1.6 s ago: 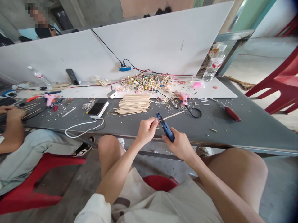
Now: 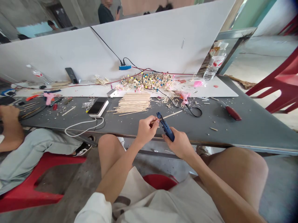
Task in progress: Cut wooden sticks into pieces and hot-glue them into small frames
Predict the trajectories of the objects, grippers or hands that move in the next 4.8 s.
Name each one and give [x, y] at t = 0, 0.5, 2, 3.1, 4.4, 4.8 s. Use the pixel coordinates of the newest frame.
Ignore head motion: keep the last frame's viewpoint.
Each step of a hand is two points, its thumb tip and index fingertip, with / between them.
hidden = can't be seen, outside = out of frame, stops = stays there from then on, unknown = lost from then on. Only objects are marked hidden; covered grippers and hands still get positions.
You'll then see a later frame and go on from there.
blue cutting pliers: [166, 128] [166, 128] [166, 127] [165, 127] [177, 125] [187, 119]
long wooden stick: [170, 115] [169, 116] [171, 115] [169, 115] [168, 121] [168, 121]
left hand: [160, 120]/[159, 125] [160, 120]/[159, 125] [159, 118]/[159, 126] [160, 120]/[157, 125] [159, 118]/[161, 122] [153, 114]/[155, 114]
right hand: [165, 135]/[167, 136] [165, 135]/[168, 136] [164, 135]/[166, 136] [164, 135]/[166, 136] [171, 128]/[175, 132] [180, 124]/[184, 128]

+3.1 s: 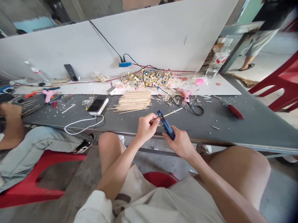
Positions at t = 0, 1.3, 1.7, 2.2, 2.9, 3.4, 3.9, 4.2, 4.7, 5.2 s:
blue cutting pliers: [167, 126] [179, 123] [188, 118] [194, 114] [193, 120] [196, 113] [218, 110] [217, 112] [220, 111] [220, 111]
long wooden stick: [170, 113] [169, 120] [169, 120] [169, 120] [169, 120] [169, 120] [169, 120] [169, 120] [169, 120] [166, 113]
left hand: [161, 118]/[158, 124] [161, 116]/[162, 120] [154, 112]/[156, 112] [157, 121]/[161, 121] [158, 124]/[161, 126] [157, 125]/[160, 126] [155, 125]/[160, 127] [155, 125]/[159, 128] [155, 123]/[158, 123] [149, 118]/[149, 118]
right hand: [165, 133]/[167, 134] [172, 126]/[176, 131] [181, 122]/[185, 126] [189, 120]/[191, 124] [187, 121]/[198, 120] [190, 116]/[201, 114] [209, 110]/[223, 110] [206, 109]/[221, 109] [182, 116]/[178, 112] [174, 115]/[173, 115]

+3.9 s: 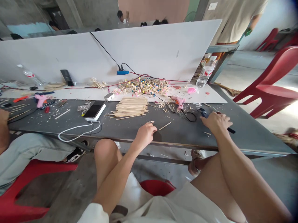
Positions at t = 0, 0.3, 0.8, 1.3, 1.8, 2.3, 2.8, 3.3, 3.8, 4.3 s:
long wooden stick: [165, 126] [165, 126] [165, 126] [161, 119] [161, 117] stops
left hand: [152, 131]/[157, 133] [151, 131]/[156, 134] [152, 129]/[154, 129] [146, 124]/[146, 124] [149, 125]/[150, 126] [150, 125]/[150, 127] [150, 125]/[151, 127] [148, 126]/[150, 126] [154, 125]/[154, 125] [148, 124]/[150, 124]
right hand: [200, 116]/[213, 116] [198, 116]/[210, 116] [177, 123]/[173, 118] [169, 121]/[168, 122] [162, 124]/[159, 121] [159, 126]/[155, 125] [159, 127]/[156, 126] [159, 127]/[155, 125] [161, 128]/[154, 126] [167, 123]/[161, 122]

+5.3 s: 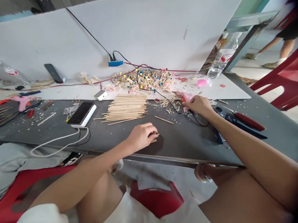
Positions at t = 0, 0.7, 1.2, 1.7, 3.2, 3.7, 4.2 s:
pink hot glue gun: [188, 98] [198, 91] [197, 98] [192, 112] [181, 126] stops
right hand: [185, 103]/[191, 107] [198, 102]/[198, 102] [189, 105]/[196, 110] [182, 122]/[184, 124] [174, 136]/[173, 135] [174, 135]/[173, 134] [175, 134]/[175, 136]

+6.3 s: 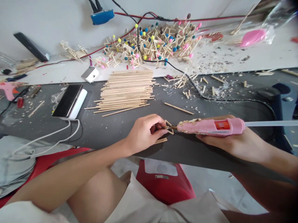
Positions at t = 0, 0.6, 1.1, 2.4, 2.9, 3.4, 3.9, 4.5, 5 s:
pink hot glue gun: [214, 127] [213, 126] [212, 125] [214, 125] [218, 125] [221, 124] [225, 124] [273, 87] [254, 66]
small triangular wooden frame: [169, 128] [169, 129] [169, 129] [169, 129] [169, 129] [170, 129] [169, 130] [170, 137] [170, 137]
left hand: [168, 131]/[165, 129] [167, 131]/[165, 129] [167, 131]/[165, 129] [167, 132]/[165, 129] [167, 131]/[165, 129] [168, 132]/[165, 130] [168, 132]/[164, 130] [159, 130]/[162, 121] [157, 131]/[166, 124]
right hand: [199, 138]/[185, 130] [197, 136]/[186, 131] [198, 135]/[191, 136] [199, 135]/[186, 130] unknown

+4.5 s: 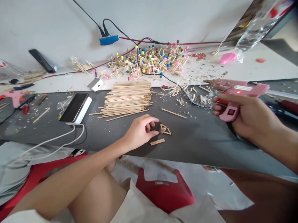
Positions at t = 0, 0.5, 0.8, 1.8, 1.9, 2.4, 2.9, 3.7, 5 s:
pink hot glue gun: [237, 95] [226, 80] [207, 77] [207, 81] stops
short wooden stick piece: [157, 141] [157, 141] [157, 141] [164, 129] [167, 126] [167, 113] [161, 124] stops
short wooden stick piece: [158, 143] [158, 143] [158, 143] [165, 131] [168, 127] [178, 119] [171, 125] [168, 127] [172, 128]
left hand: [158, 132]/[160, 124] [156, 133]/[163, 127] [157, 132]/[161, 133] [163, 132]/[159, 138] [168, 128]/[163, 135] [169, 117]/[170, 107] [167, 123]/[161, 118] stops
right hand: [217, 98]/[220, 97] [223, 87]/[221, 86] [209, 85]/[209, 78] [175, 130]/[173, 128] [169, 134]/[167, 131] [178, 117]/[177, 115] [171, 122]/[170, 119] [166, 123]/[167, 121] [170, 120]/[173, 122]

